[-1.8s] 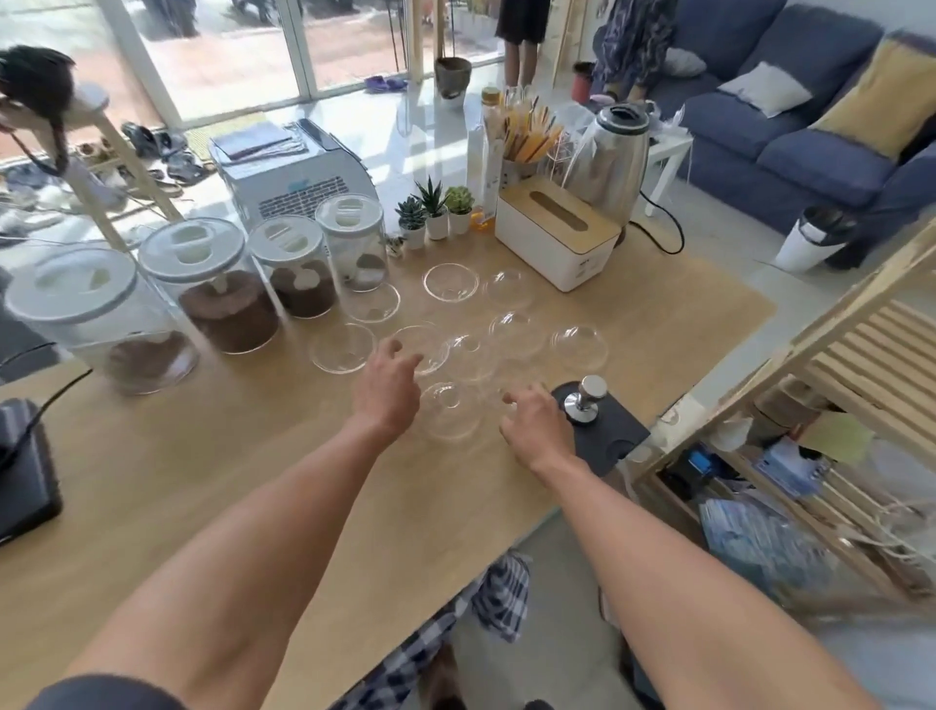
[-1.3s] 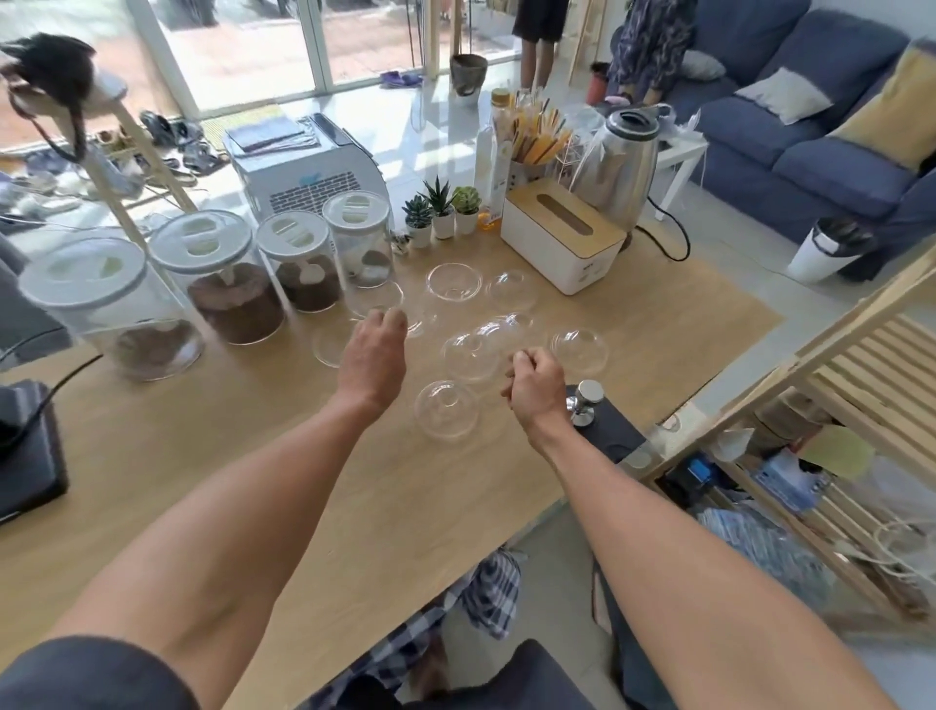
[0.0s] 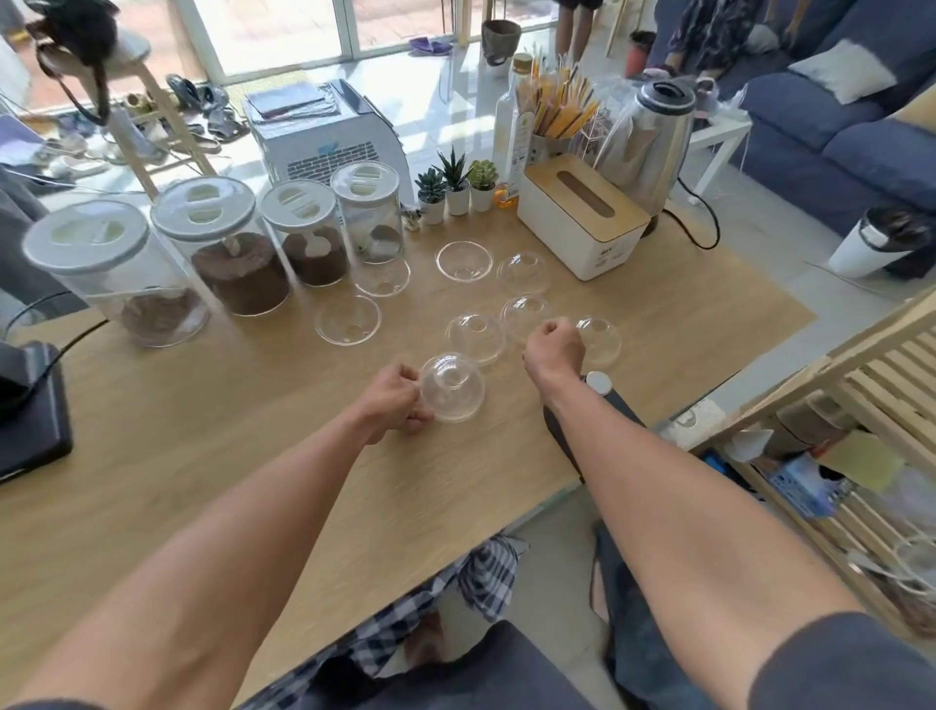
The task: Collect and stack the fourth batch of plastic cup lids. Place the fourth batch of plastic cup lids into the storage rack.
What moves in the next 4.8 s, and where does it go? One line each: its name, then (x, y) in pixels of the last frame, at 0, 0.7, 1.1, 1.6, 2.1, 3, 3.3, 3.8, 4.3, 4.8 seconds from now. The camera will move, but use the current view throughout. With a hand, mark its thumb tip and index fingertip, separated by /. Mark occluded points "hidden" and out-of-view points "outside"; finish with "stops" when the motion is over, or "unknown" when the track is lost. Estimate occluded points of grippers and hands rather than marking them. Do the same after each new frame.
clear plastic dome lid: (452, 392) (452, 392) (452, 392) (452, 392) (452, 392) (445, 395) (446, 392) (409, 394) (209, 508) outside
clear plastic dome lid: (475, 338) (478, 333) (445, 281) (407, 284) (429, 335) (444, 386) (445, 383) (407, 389) (197, 512) outside
clear plastic dome lid: (525, 319) (527, 320) (515, 289) (451, 376) (450, 390) hidden hidden hidden hidden hidden
left hand: (422, 389)/(421, 383) (492, 359)/(470, 303) (463, 302)/(430, 251) (432, 305)/(392, 248) (448, 360)/(405, 307) (412, 388)/(424, 379) (429, 396)/(426, 382) (384, 401)/(387, 386) (151, 532)/(169, 511) outside
right hand: (544, 337)/(532, 337) (535, 336)/(535, 325) (494, 300)/(522, 313) (430, 395)/(469, 344) (456, 401)/(491, 331) (479, 387)/(465, 378) (467, 384)/(464, 371) (442, 384)/(425, 375) (242, 503)/(214, 492) outside

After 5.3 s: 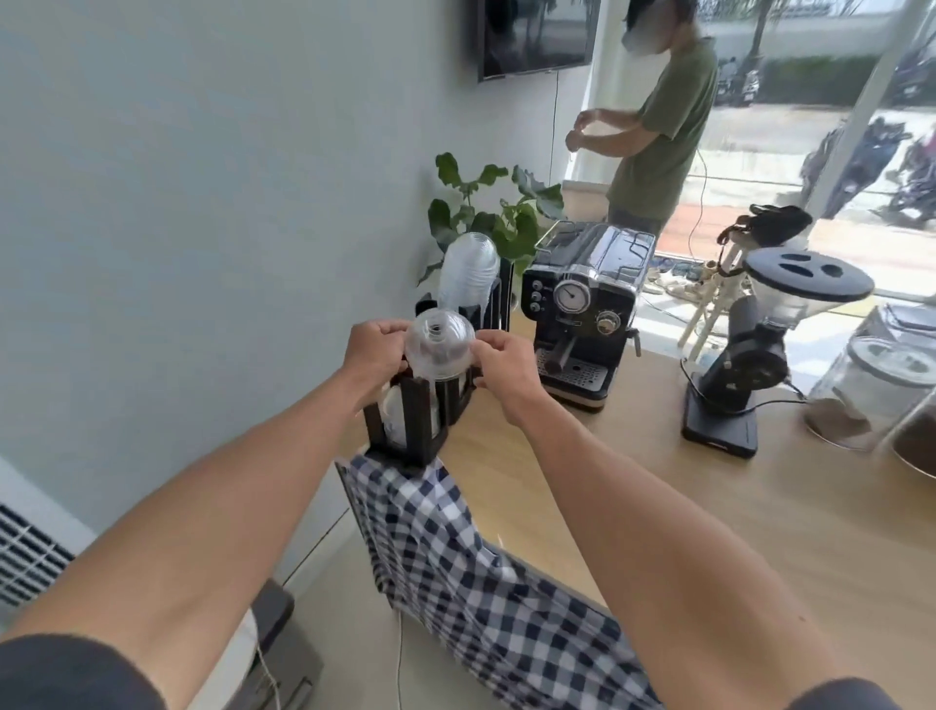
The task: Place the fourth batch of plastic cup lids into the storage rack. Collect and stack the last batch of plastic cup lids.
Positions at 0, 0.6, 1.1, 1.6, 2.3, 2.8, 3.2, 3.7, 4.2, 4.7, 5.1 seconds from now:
clear plastic dome lid: (440, 348) (397, 361) (400, 384) (399, 391) hidden hidden hidden hidden hidden hidden hidden
clear plastic dome lid: (440, 343) (399, 355) (401, 379) (399, 386) hidden hidden hidden hidden hidden hidden hidden
left hand: (405, 340)/(418, 332) (376, 355)/(375, 355) (384, 380)/(382, 380) (370, 369)/(372, 367) (532, 326)/(529, 329) (917, 484)/(907, 484) outside outside outside outside outside
right hand: (475, 348)/(464, 348) (422, 361)/(427, 365) (433, 398)/(433, 395) (435, 379)/(434, 388) (598, 352)/(590, 350) outside outside outside outside outside outside

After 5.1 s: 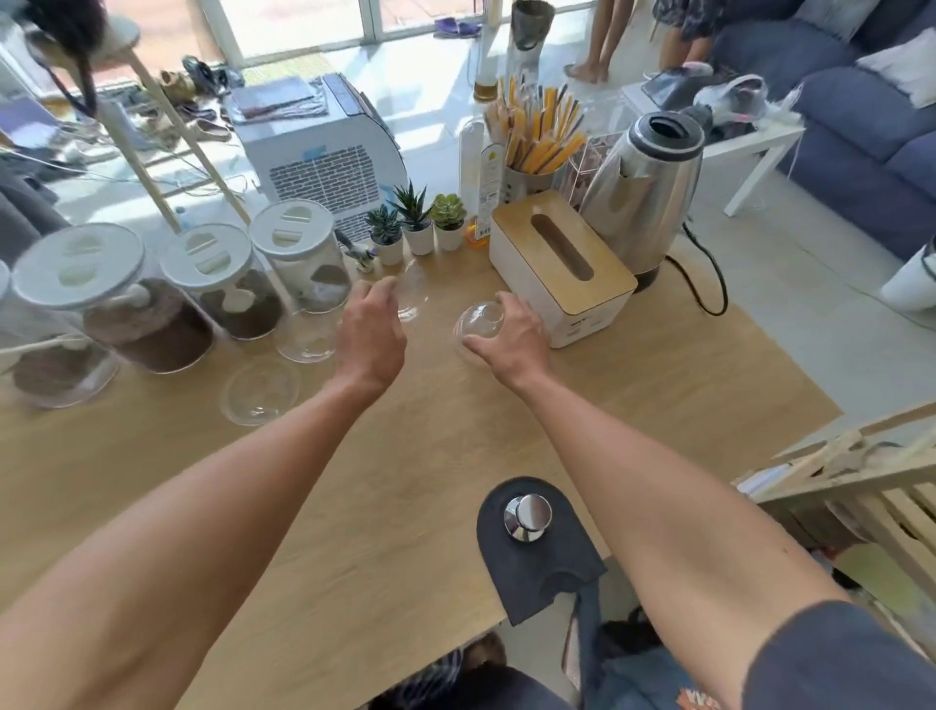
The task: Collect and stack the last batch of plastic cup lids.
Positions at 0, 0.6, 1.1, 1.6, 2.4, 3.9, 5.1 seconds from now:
clear plastic dome lid: (478, 340) (478, 340) (478, 340) (478, 340) (478, 340) (483, 347) (260, 394)
clear plastic dome lid: (408, 293) (473, 306) (480, 341) (474, 343) (474, 343) hidden hidden
clear plastic dome lid: (307, 338) (307, 338) (307, 338) (307, 338) (400, 290) (482, 343) hidden
clear plastic dome lid: (259, 392) (259, 392) (259, 392) (254, 392) (326, 326) (482, 340) (264, 384)
left hand: (390, 294)/(394, 278) (452, 332)/(442, 310) (452, 349)/(442, 343) (300, 371)/(281, 355) (312, 350)/(323, 334) (439, 348)/(434, 342) (237, 415)/(234, 401)
right hand: (463, 338)/(499, 298) (508, 335)/(514, 287) (507, 358)/(511, 319) (355, 354)/(341, 324) (416, 299)/(410, 297) (530, 337)/(525, 330) (290, 376)/(281, 357)

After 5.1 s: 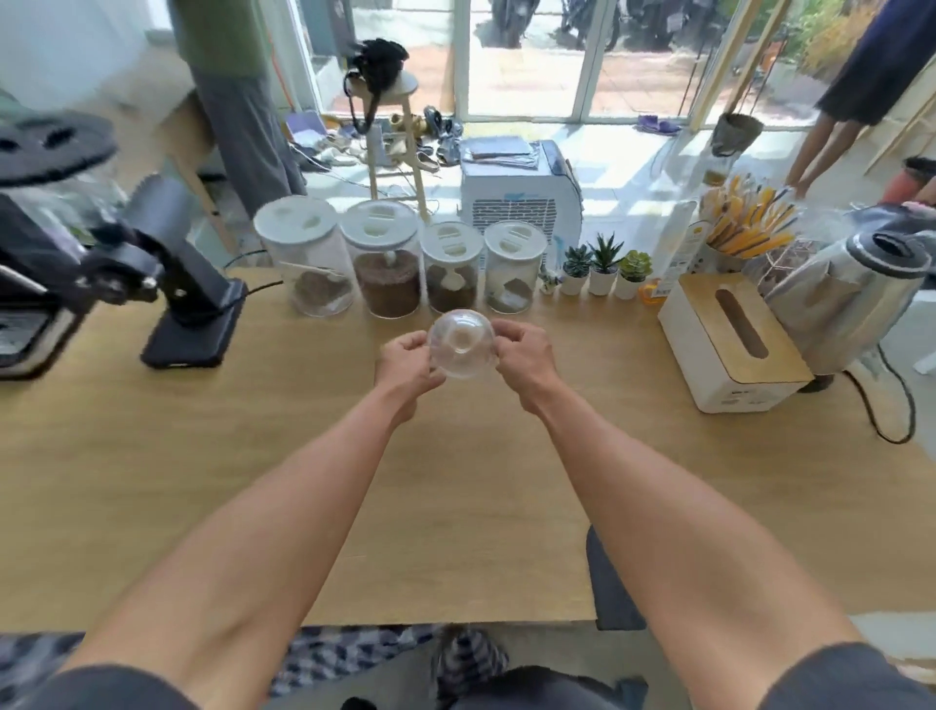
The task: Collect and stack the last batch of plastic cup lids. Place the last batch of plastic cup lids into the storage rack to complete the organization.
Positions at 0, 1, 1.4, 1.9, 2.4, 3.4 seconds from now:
clear plastic dome lid: (462, 347) outside outside outside outside outside
clear plastic dome lid: (462, 343) outside outside outside outside outside
left hand: (441, 356)/(445, 345) outside outside outside outside outside
right hand: (486, 342)/(482, 328) outside outside outside outside outside

